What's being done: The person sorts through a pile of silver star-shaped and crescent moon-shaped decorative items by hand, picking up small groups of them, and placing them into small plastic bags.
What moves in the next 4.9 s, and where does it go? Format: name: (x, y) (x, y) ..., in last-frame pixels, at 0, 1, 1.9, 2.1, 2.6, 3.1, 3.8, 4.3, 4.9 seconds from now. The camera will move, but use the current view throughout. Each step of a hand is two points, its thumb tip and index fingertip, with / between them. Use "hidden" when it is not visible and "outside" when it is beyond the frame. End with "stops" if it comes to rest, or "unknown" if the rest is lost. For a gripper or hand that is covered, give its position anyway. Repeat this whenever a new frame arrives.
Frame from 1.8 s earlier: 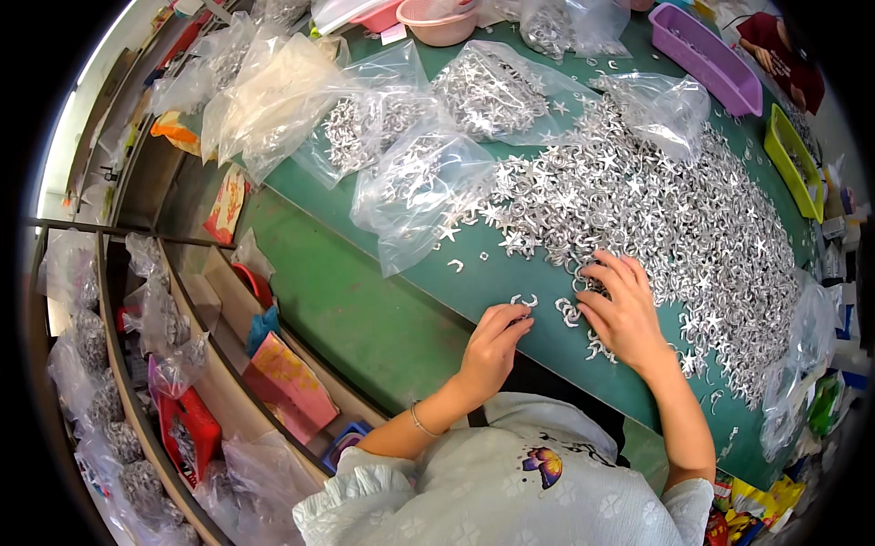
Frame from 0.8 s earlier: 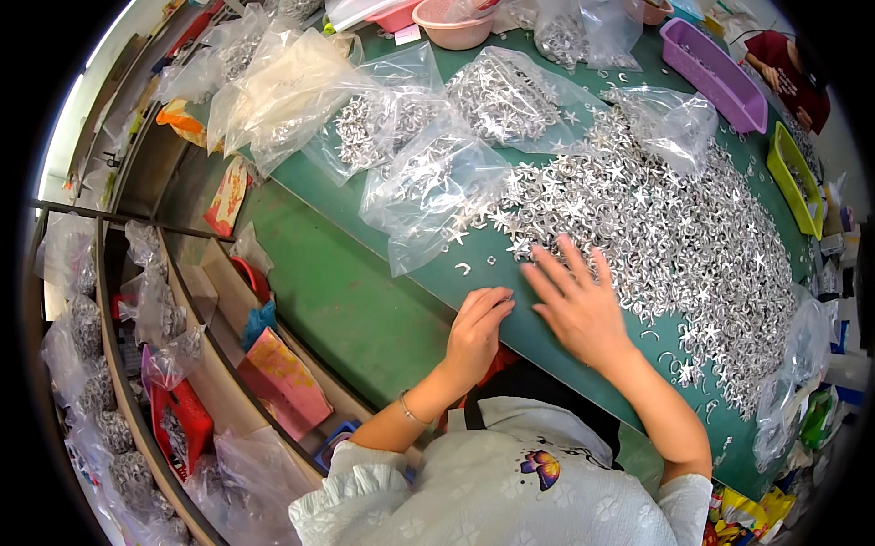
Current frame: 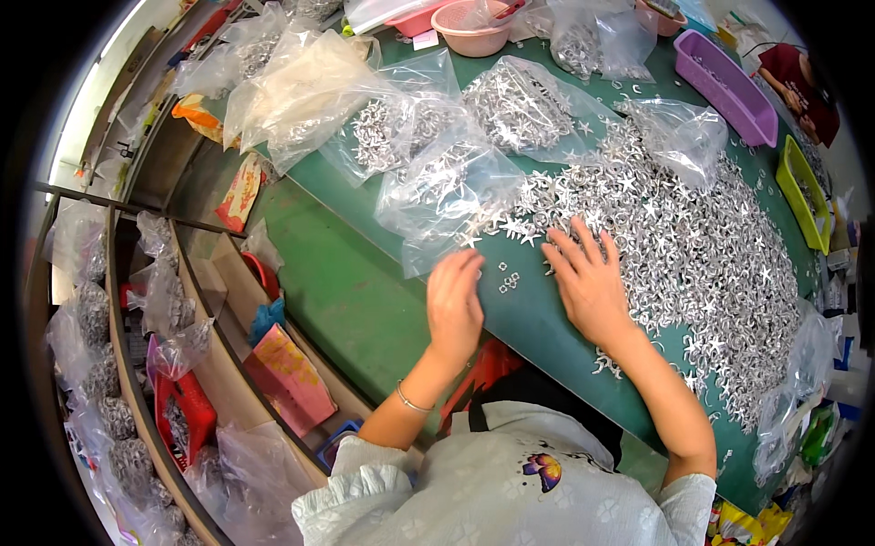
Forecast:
small cluster of silver crescents: hidden hidden hidden hidden (608, 361) (606, 358) (612, 366) (630, 365) (630, 365)
left hand: (475, 277)/(482, 261) (463, 263)/(470, 251) (476, 265)/(478, 254) (478, 272)/(479, 259) (469, 266)/(468, 259) (580, 348)/(593, 333) (556, 329)/(583, 303) (563, 370)/(595, 351) (552, 327)/(583, 307)
right hand: (562, 278)/(543, 247) (497, 259)/(483, 230) (523, 298)/(525, 249) (536, 300)/(532, 255) (632, 350)/(631, 332) (605, 381)/(609, 347) (606, 383)/(617, 347) (621, 374)/(634, 339) (658, 366)/(673, 340)

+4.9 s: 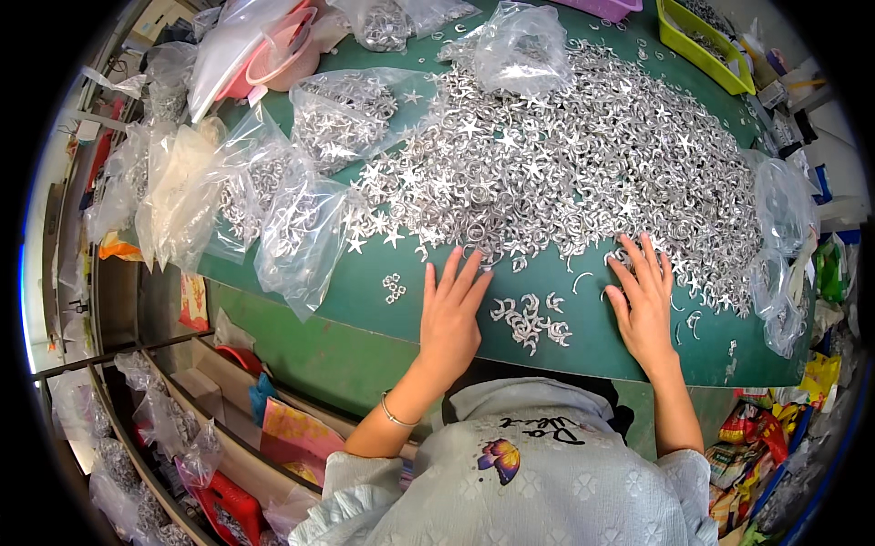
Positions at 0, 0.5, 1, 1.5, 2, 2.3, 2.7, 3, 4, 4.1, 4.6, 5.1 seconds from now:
small cluster of silver crescents: (530, 322) (530, 322) (530, 322) (530, 322) (530, 322) (530, 322) (530, 322) (530, 322) (517, 308) stops
left hand: (466, 305)/(486, 272) (450, 291)/(473, 266) (494, 295)/(520, 268) (498, 308)/(523, 277) (485, 307)/(506, 277) (493, 306)/(514, 274) (490, 313)/(513, 280) (502, 320)/(528, 285) (547, 345)/(586, 319) (560, 347)/(600, 322) (570, 308)/(605, 280) (610, 290)/(620, 280)
right hand: (602, 293)/(605, 260) (565, 293)/(559, 264) (549, 311)/(541, 276) (556, 306)/(552, 263) (562, 307)/(552, 271) (566, 301)/(556, 274) (613, 240)/(615, 230) (557, 306)/(545, 270) (625, 328)/(636, 298) (630, 326)/(637, 296) (637, 318)/(646, 299) (650, 314)/(659, 305)

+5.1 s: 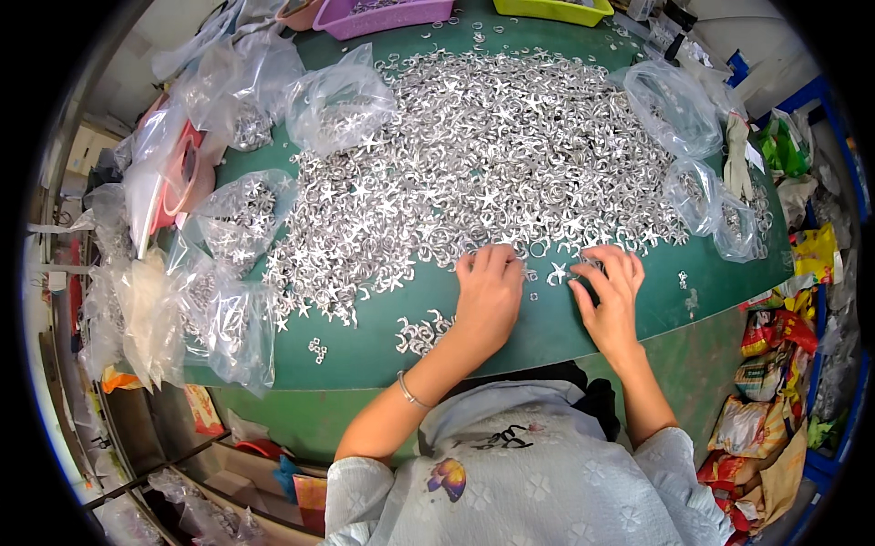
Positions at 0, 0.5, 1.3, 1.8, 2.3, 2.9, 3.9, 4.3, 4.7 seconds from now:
small cluster of silver crescents: (421, 333) (440, 334) (433, 337) stops
bunch of thin curved silver pieces: hidden hidden hidden hidden hidden (609, 275) (608, 274) (639, 278) (640, 270)
left hand: (515, 280)/(519, 267) (462, 317)/(459, 314) (553, 326)/(548, 324) (519, 302)/(523, 278) (538, 305)/(545, 278) (582, 335)/(593, 306) (548, 288)/(559, 262) (554, 296)/(564, 272) (552, 297)/(562, 272)
right hand: (570, 286)/(574, 273) (535, 280)/(538, 254) (566, 288)/(568, 270) (574, 322)/(575, 307) (593, 278)/(597, 262) (613, 289)/(622, 271) (607, 292)/(614, 284) (647, 287)/(657, 282) (636, 286)/(648, 275)

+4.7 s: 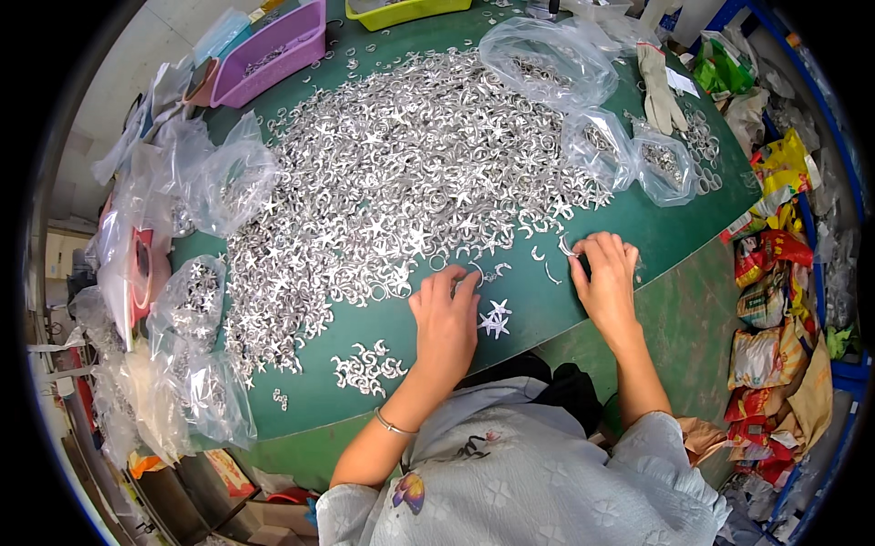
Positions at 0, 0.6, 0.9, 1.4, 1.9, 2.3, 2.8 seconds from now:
bunch of thin curved silver pieces: (566, 247) (495, 289) (460, 305) (445, 308) (449, 304) (455, 300) (439, 299)
left hand: (473, 302)/(474, 275) (484, 327)/(488, 289) (461, 316)/(462, 298) (432, 306)/(453, 307) (438, 304)/(460, 302) (446, 301)/(468, 298) (426, 295)/(448, 292)
right hand: (568, 264)/(578, 249) (503, 318)/(500, 310) (491, 294)/(488, 282) (490, 282)/(489, 275) (494, 262)/(495, 256) (500, 253)/(503, 249) (457, 296)/(453, 288)

